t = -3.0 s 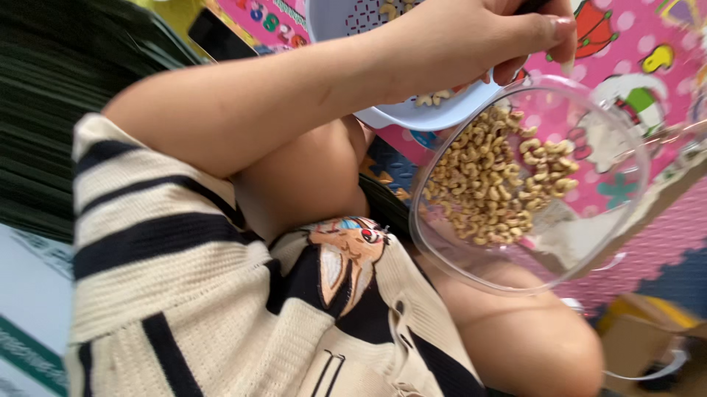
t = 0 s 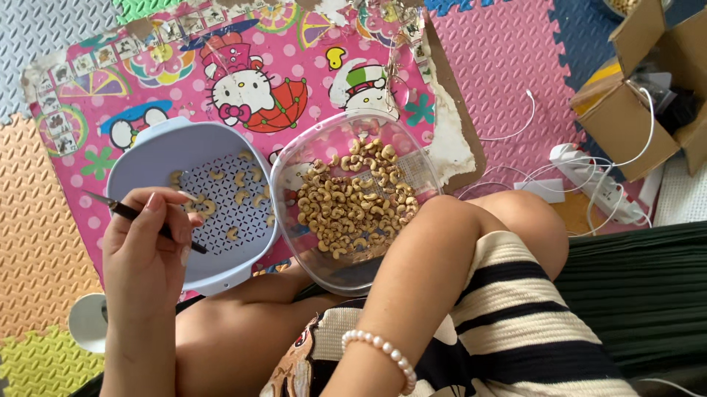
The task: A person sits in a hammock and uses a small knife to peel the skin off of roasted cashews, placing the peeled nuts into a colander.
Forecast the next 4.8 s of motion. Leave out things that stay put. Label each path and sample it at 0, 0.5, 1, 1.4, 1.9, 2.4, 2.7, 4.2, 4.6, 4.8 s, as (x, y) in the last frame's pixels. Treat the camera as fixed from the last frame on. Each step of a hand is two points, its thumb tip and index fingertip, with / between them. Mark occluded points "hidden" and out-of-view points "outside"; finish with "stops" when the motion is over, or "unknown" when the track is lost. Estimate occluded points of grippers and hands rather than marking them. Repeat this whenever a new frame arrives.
small black-handled knife: (135, 216) (142, 211) (151, 213) (141, 214) (154, 214) (248, 221) (302, 225) (351, 224) (346, 220) (345, 218)
single roasted cashew: hidden hidden hidden hidden hidden (370, 227) (379, 221) (392, 218) stops
left hand: (157, 203)/(179, 206) (158, 202)/(180, 206) (169, 203)/(190, 207) (166, 200)/(182, 204) (181, 201)/(211, 205) (268, 233)/(270, 215) (298, 234)/(308, 223) (340, 227)/(343, 217) (329, 221)/(339, 211) (327, 219)/(336, 210)
right hand: (348, 356)/(354, 377) (334, 370)/(324, 373) (293, 363)/(301, 362) (265, 308)/(242, 305) (380, 169)/(380, 161) (370, 220)/(368, 210) (386, 227)/(379, 214) (388, 236)/(388, 206) (385, 230)/(386, 206) (387, 229)/(388, 202)

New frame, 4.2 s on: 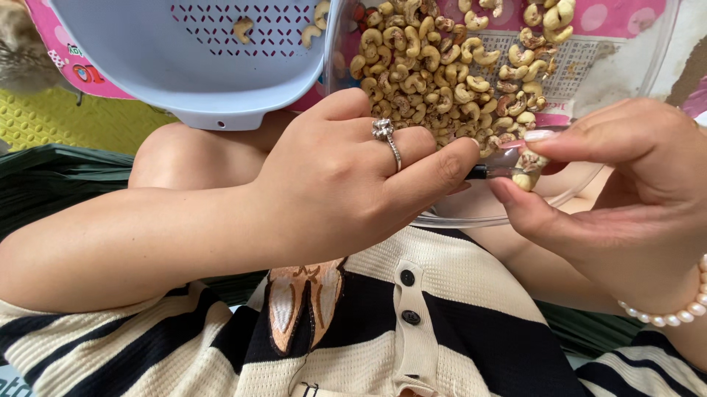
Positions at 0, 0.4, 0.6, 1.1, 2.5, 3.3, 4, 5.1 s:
small black-handled knife: (477, 172) (480, 168) (480, 164) (477, 161) (467, 170) (477, 171) (474, 175) (401, 186)
single roasted cashew: (528, 170) (532, 167) (532, 162) (533, 159) (529, 173) (532, 168) (554, 196) (535, 130)
left hand: (452, 164)/(468, 149) (445, 150)/(472, 139) (444, 146)/(470, 135) (435, 144)/(470, 132) (446, 154)/(459, 146) (426, 148)/(478, 139) (425, 156)/(468, 144) (381, 197)/(415, 168)
right hand: (497, 189)/(539, 149) (499, 178)/(535, 145) (501, 177)/(542, 139) (496, 171)/(542, 142) (529, 204)/(531, 149) (550, 181)/(545, 136) (505, 223)/(530, 169) (557, 145)/(562, 114)

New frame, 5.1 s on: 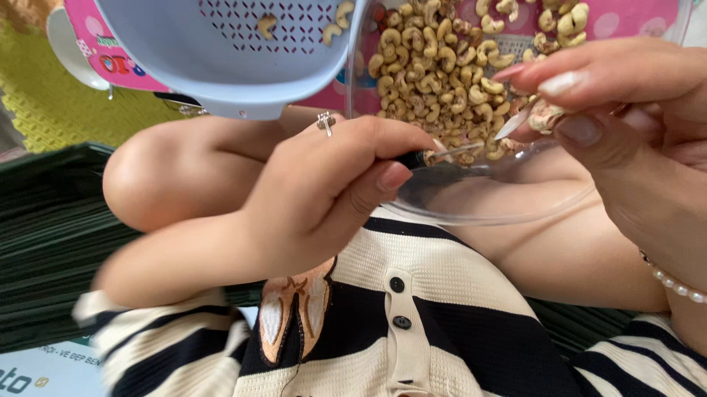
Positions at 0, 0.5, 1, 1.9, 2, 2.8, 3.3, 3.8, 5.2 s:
small black-handled knife: (415, 160) (444, 150) (434, 153) (440, 157) (438, 155) (439, 159) (429, 146) (432, 166) (431, 156)
single roasted cashew: (545, 116) (523, 151) (500, 156) (500, 168) (499, 168) (500, 163) (505, 160) (509, 158) (503, 165)
left hand: (397, 168)/(429, 145) (439, 169)/(450, 129) (422, 158)/(442, 131) (422, 160)/(446, 138) (422, 160)/(444, 129) (429, 166)/(444, 136) (415, 155)/(435, 122) (419, 172)/(439, 144) (421, 158)/(440, 134)
right hand: (565, 129)/(571, 100) (494, 179)/(518, 133) (472, 190)/(489, 132) (471, 175)/(484, 145) (471, 182)/(486, 143) (472, 177)/(487, 139) (487, 154)/(502, 120) (489, 194)/(515, 144) (477, 185)/(504, 150)

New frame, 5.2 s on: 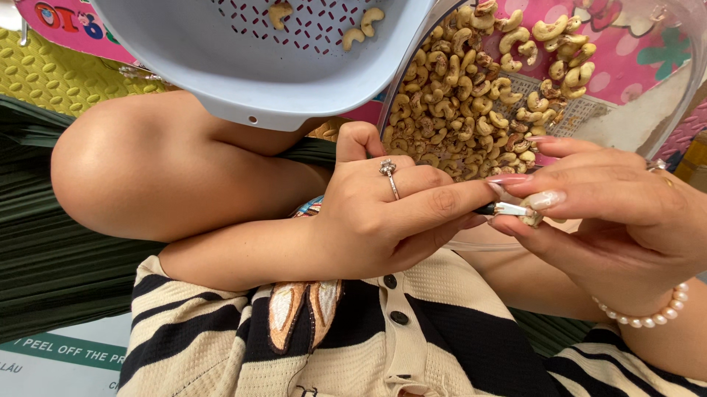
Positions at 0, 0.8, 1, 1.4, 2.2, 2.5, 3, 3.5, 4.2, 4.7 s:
small black-handled knife: (485, 208) (488, 216) (489, 213) (486, 204) (492, 218) (491, 216) (487, 215) (490, 210) (485, 204) (493, 224)
single roasted cashew: (531, 214) (536, 213) (536, 224) (540, 218) (546, 218) (543, 222) (541, 212) (543, 214) stops
left hand: (473, 209)/(497, 188) (474, 218)/(495, 197) (478, 214)/(501, 192) (472, 205)/(496, 187) (480, 222)/(501, 198) (478, 219)/(499, 198) (475, 217)/(493, 195) (477, 213)/(498, 193) (475, 206)/(491, 184) (484, 229)/(501, 204)
right hand: (497, 225)/(540, 203) (504, 230)/(542, 211) (501, 228)/(541, 206) (503, 228)/(549, 204) (508, 226)/(561, 217) (507, 225)/(555, 213) (508, 229)/(557, 205) (508, 227)/(556, 210) (514, 233)/(562, 199) (514, 249)/(547, 196)

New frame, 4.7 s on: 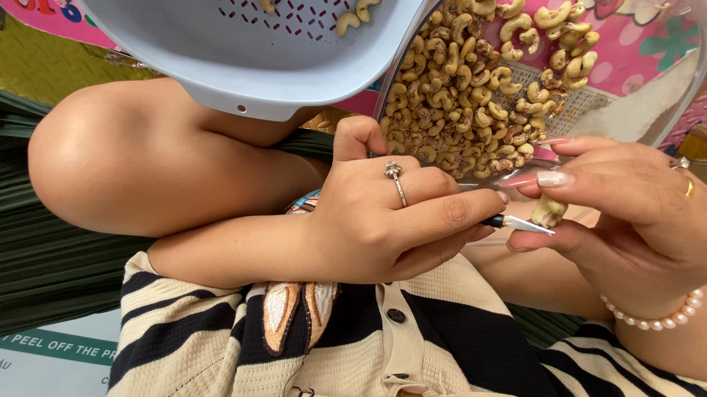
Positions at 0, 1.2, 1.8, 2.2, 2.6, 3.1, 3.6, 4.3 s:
single roasted cashew: (549, 211) (548, 218) (544, 221) (544, 220) (543, 219) (538, 213) (534, 225) (537, 224)
left hand: (486, 226)/(503, 200) (476, 216)/(500, 200) (467, 199)/(496, 197) (480, 203)/(503, 193) (474, 197)/(505, 189) (478, 215)/(497, 197) (483, 230)/(494, 216) (472, 213)/(499, 202)
right hand: (514, 244)/(549, 191) (509, 236)/(557, 198) (509, 224)/(547, 198) (508, 221)/(547, 196) (507, 217)/(540, 193) (508, 244)/(537, 188) (513, 246)/(534, 200) (502, 236)/(536, 198)

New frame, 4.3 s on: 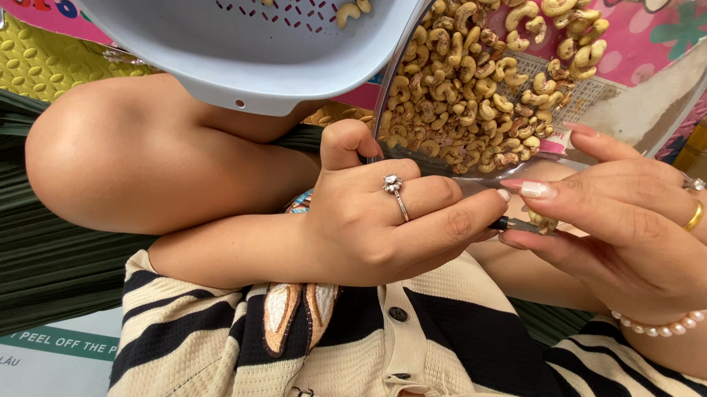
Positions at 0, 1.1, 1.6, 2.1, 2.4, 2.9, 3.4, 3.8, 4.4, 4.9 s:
small black-handled knife: (499, 223) (497, 204) (495, 217) (493, 222) (494, 220) (498, 213) (496, 210) (496, 209) stops
single roasted cashew: (542, 219) (542, 211) (543, 217) (540, 222) (541, 219) (550, 211) (552, 209) (553, 209) (550, 210) (545, 216)
left hand: (474, 210)/(503, 198) (474, 198)/(496, 175) (484, 210)/(492, 194) (482, 212)/(492, 197) (479, 205)/(487, 198) (464, 197)/(492, 190) (464, 193)/(490, 185) (464, 192)/(493, 185) (471, 192)/(494, 184) (476, 205)/(497, 181)
right hand: (506, 232)/(541, 192) (506, 230)/(540, 182) (513, 227)/(544, 191) (514, 235)/(543, 194) (522, 232)/(542, 191) (513, 227)/(553, 178) (513, 229)/(553, 176) (515, 226)/(553, 177) (513, 225)/(555, 180) (507, 232)/(546, 187)

